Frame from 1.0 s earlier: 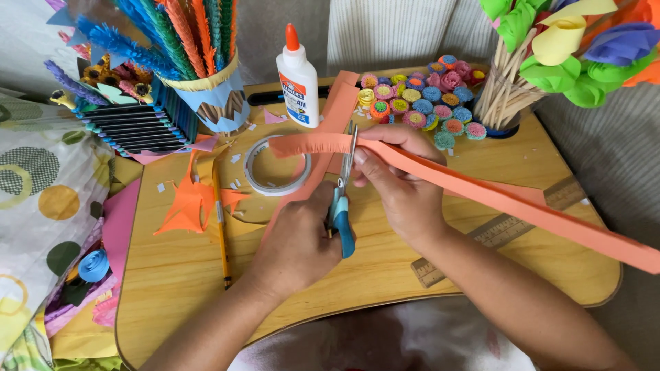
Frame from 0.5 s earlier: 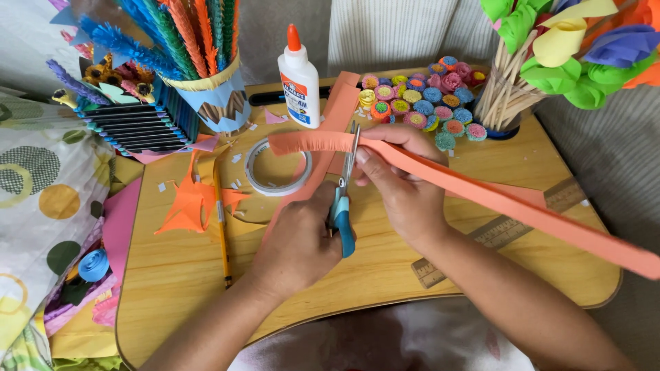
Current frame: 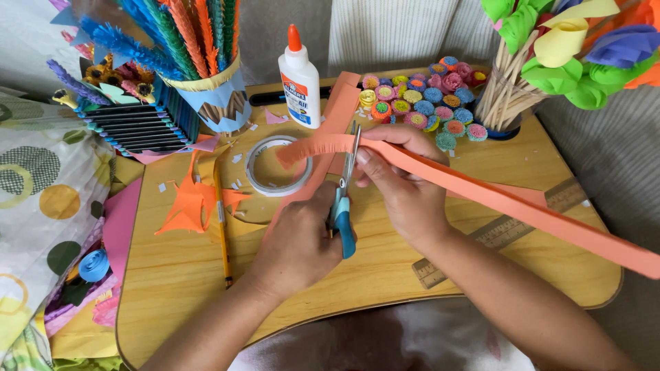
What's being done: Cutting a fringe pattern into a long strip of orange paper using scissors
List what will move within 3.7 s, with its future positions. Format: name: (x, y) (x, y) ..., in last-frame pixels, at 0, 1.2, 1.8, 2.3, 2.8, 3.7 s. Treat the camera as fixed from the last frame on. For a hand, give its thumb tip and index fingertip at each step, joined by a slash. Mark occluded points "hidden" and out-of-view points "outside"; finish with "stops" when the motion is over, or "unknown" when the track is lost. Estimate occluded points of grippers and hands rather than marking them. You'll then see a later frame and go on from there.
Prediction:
long fringed orange paper strip: (464, 189) (462, 186) (457, 182) (458, 187) (461, 183) (453, 178)
left hand: (343, 227)/(343, 211) (342, 229)/(344, 212) (351, 233)/(348, 213) (352, 233)/(351, 206) (342, 242)/(348, 211) (339, 245)/(346, 211)
right hand: (358, 150)/(362, 134) (357, 153)/(362, 138) (356, 156)/(360, 140) (368, 151)/(373, 135) (371, 155)/(378, 145) (367, 157)/(374, 147)

